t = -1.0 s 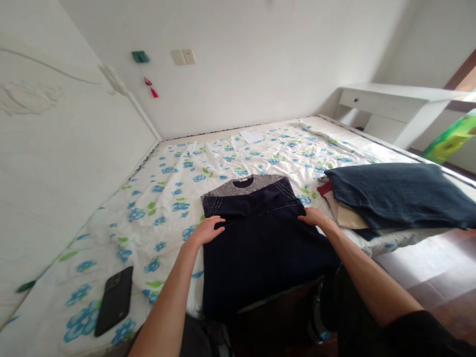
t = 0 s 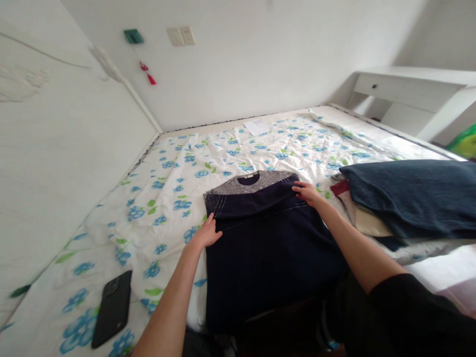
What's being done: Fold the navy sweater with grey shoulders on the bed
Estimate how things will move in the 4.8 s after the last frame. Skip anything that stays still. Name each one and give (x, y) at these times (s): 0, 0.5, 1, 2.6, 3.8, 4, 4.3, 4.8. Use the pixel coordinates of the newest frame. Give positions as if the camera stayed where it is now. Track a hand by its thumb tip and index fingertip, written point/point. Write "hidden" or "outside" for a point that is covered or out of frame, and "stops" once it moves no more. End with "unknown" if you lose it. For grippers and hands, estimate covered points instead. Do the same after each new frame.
left hand: (220, 232)/(217, 222) (221, 239)/(217, 231) (220, 236)/(217, 233) unknown
right hand: (291, 187)/(293, 183) (296, 188)/(297, 183) (299, 197)/(298, 190) (302, 196)/(300, 191) (278, 201)/(279, 190) (284, 201)/(285, 191) stops

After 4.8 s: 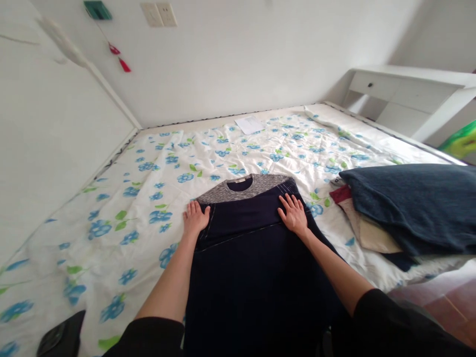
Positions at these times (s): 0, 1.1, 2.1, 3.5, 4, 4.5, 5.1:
navy sweater with grey shoulders: (253, 260) (251, 258) (255, 261) (265, 270) (265, 269) (260, 260) (258, 257)
left hand: (207, 207)/(195, 202) (214, 206)/(206, 198) (173, 256)/(166, 246) (201, 344)/(192, 327) (194, 279)/(190, 283) (190, 239)/(191, 242) (205, 215)/(204, 216)
right hand: (280, 209)/(280, 196) (279, 208)/(280, 196) (277, 210)/(280, 198) (337, 269)/(342, 260) (326, 240)/(327, 243) (308, 214)/(306, 219) (290, 199)/(289, 198)

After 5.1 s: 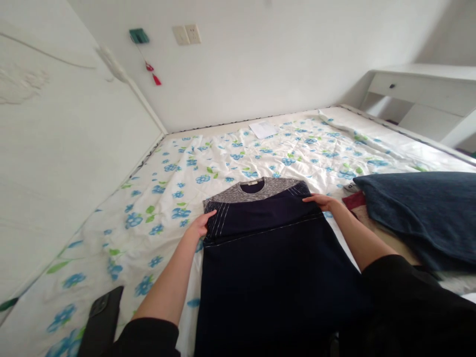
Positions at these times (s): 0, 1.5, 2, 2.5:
navy sweater with grey shoulders: (268, 256) (281, 302) (272, 245) (275, 262)
left hand: (220, 212)/(220, 214) (204, 337)/(200, 324) unknown
right hand: (301, 203)/(300, 201) (358, 289)/(353, 278) (400, 219)/(377, 224) (349, 262)/(351, 254)

